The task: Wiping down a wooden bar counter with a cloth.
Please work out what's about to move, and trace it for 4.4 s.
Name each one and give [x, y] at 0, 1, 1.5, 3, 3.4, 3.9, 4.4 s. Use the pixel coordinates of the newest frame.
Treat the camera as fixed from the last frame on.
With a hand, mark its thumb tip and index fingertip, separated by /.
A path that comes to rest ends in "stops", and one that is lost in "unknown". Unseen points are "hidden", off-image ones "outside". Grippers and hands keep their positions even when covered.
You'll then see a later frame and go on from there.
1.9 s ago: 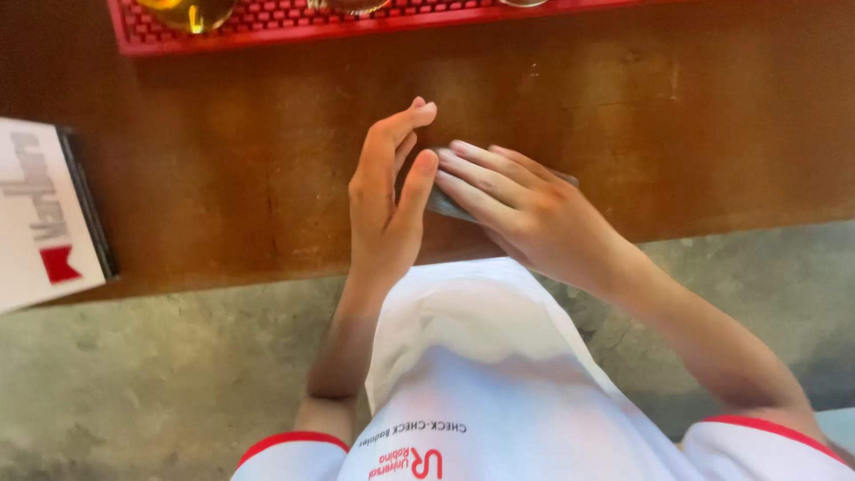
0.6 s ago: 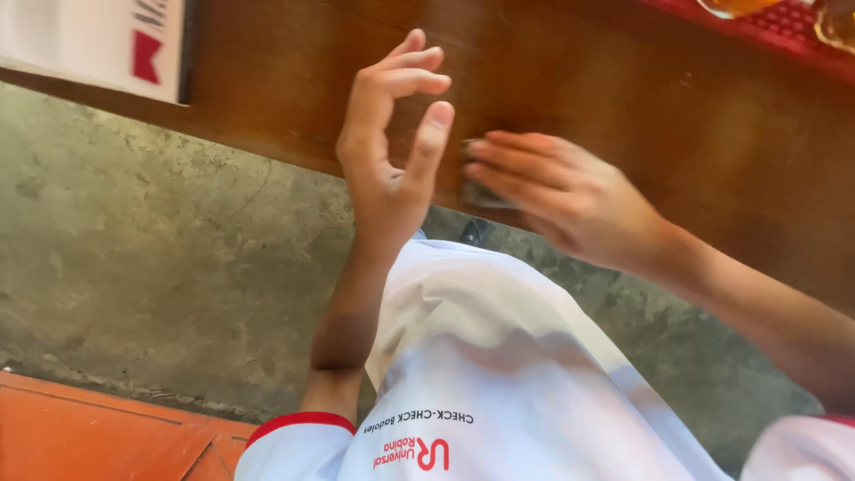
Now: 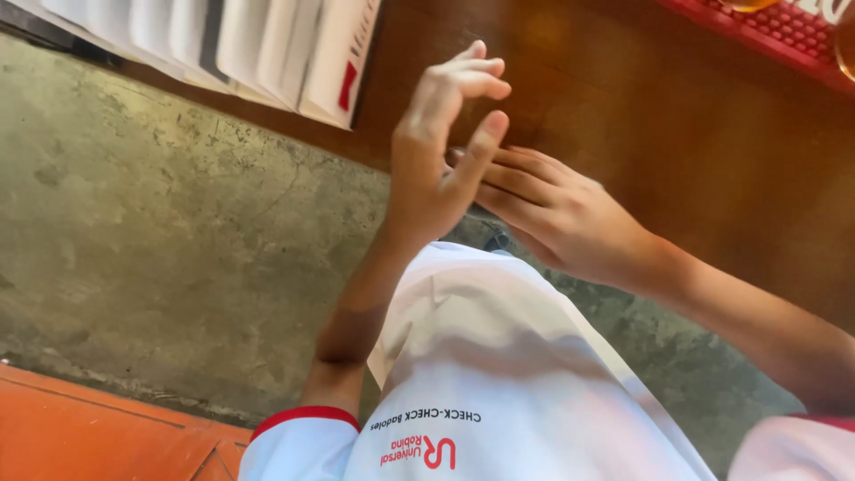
gray wiping cloth: [470, 174] [531, 39] [636, 87] outside [783, 255] [770, 182] outside
left hand: [496, 112]/[498, 91] [523, 112]/[504, 78] [623, 150]/[611, 106] outside [848, 234]/outside [814, 208]/[800, 173] [836, 244]/[849, 209]
right hand: [502, 220]/[472, 181] [556, 68]/[542, 9] [649, 119]/[650, 63] outside [791, 245]/[815, 213] [758, 167]/[791, 116] outside

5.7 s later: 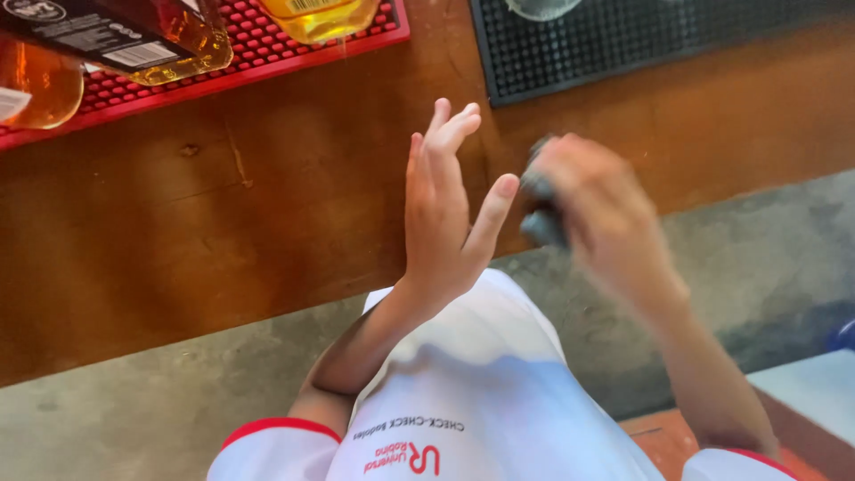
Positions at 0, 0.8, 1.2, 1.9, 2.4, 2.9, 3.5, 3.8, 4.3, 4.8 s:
gray wiping cloth: [542, 203] [602, 122] [732, 135] [836, 51] outside outside outside outside outside outside
left hand: [509, 178]/[470, 118] [563, 172]/[537, 132] [686, 141]/[673, 106] [767, 109]/[763, 93] [824, 109]/[818, 62] outside outside outside outside outside
right hand: [565, 201]/[540, 163] [619, 109]/[634, 77] [728, 136]/[725, 104] [844, 55]/outside outside outside outside outside outside outside

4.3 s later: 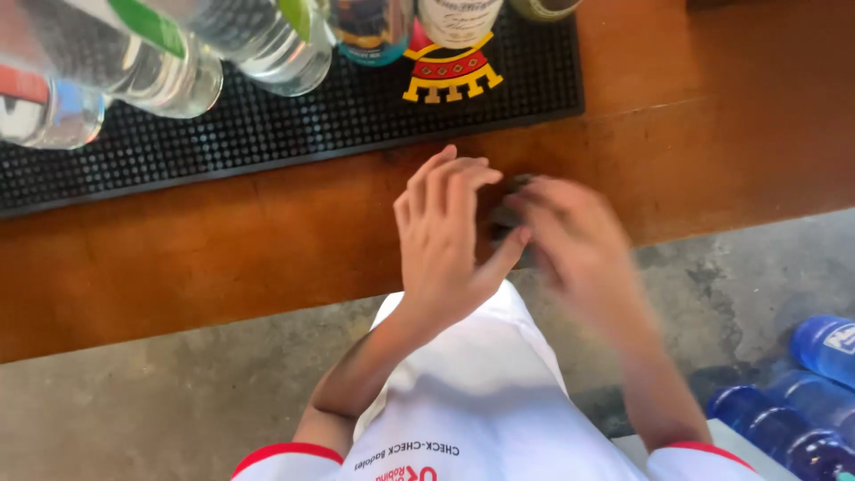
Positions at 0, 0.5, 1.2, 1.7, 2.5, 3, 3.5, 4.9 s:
gray wiping cloth: [510, 216] [622, 190] [651, 103] [696, 123] [708, 79] outside outside outside
left hand: [522, 232]/[494, 174] [615, 208]/[609, 169] [646, 141]/[624, 84] [655, 135]/[626, 102] [787, 107]/[739, 70] outside outside outside
right hand: [541, 234]/[523, 195] [622, 208]/[619, 161] [677, 115]/[664, 63] [726, 125]/[702, 89] [697, 100]/[703, 45] outside outside outside

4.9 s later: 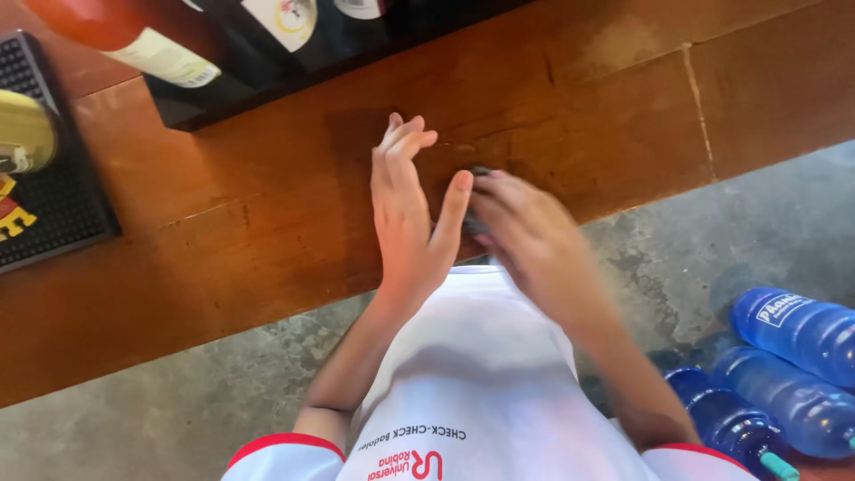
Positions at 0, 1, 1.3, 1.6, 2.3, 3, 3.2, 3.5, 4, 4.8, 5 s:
gray wiping cloth: [478, 211] [591, 125] [704, 52] [574, 100] [733, 103] outside outside [808, 11] [722, 14] outside outside
left hand: [464, 172]/[430, 136] [623, 117]/[573, 90] [656, 86]/[607, 57] [634, 90]/[581, 75] [721, 82]/[686, 42] [814, 40]/[764, 24] [811, 37]/[757, 19] [739, 38]/[700, 14] [750, 40]/[707, 19] outside outside
right hand: [484, 238]/[473, 195] [630, 176]/[607, 142] [737, 80]/[698, 47] [602, 137]/[581, 83] [753, 140]/[744, 88] outside outside [822, 49]/[808, 11] [746, 39]/outside outside outside

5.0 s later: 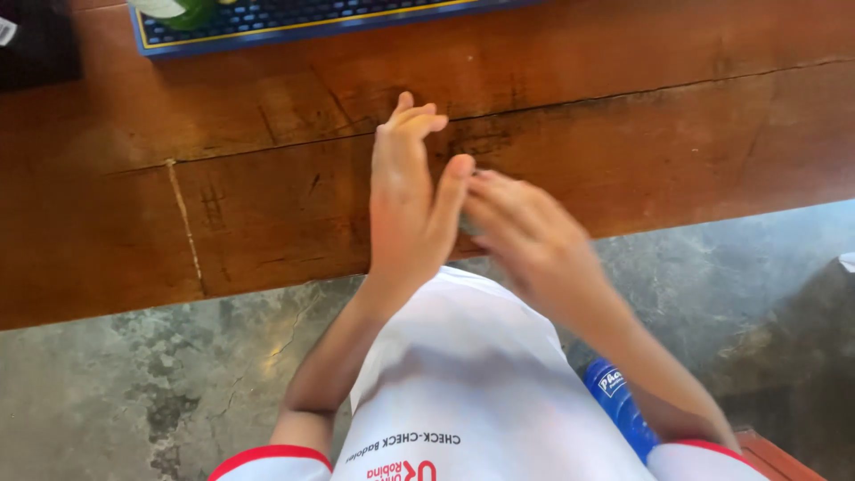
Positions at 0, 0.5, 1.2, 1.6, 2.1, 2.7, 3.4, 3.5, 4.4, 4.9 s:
gray wiping cloth: [470, 211] [401, 134] [414, 146] [572, 113] [680, 75] [565, 54] [652, 123] [713, 79] outside outside
left hand: [464, 155]/[439, 120] [418, 136]/[385, 89] [407, 154]/[377, 118] [581, 162]/[559, 119] [581, 147]/[563, 123] [627, 131]/[600, 89] [636, 128]/[620, 93] [675, 128]/[659, 89] outside outside
right hand: [481, 239]/[466, 199] [451, 182]/[420, 136] [440, 187]/[410, 136] [581, 162]/[576, 113] [695, 98]/[705, 43] [597, 69]/[571, 30] [681, 143]/[660, 113] [742, 104]/[726, 70] outside outside

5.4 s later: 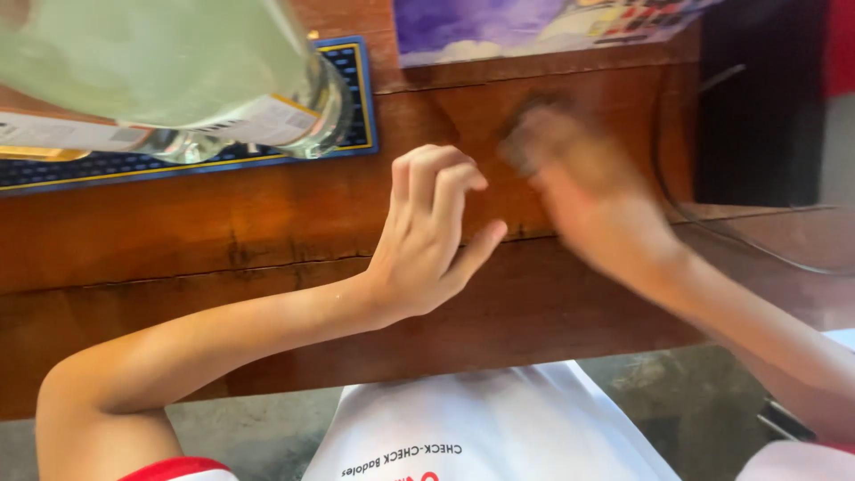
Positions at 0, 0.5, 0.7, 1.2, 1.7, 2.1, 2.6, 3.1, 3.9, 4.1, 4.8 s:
gray wiping cloth: [525, 140] [560, 234] [554, 218] [654, 232] [750, 218] outside outside outside outside outside outside
left hand: [498, 224]/[480, 177] [558, 285]/[538, 241] [560, 292]/[533, 254] [628, 319]/[609, 271] [739, 304]/[719, 260] [849, 273]/[830, 248] outside outside outside outside outside
right hand: [557, 175]/[525, 132] [582, 261]/[568, 231] [561, 249]/[563, 207] [652, 251]/[657, 215] [749, 245]/[768, 211] outside outside outside outside outside outside

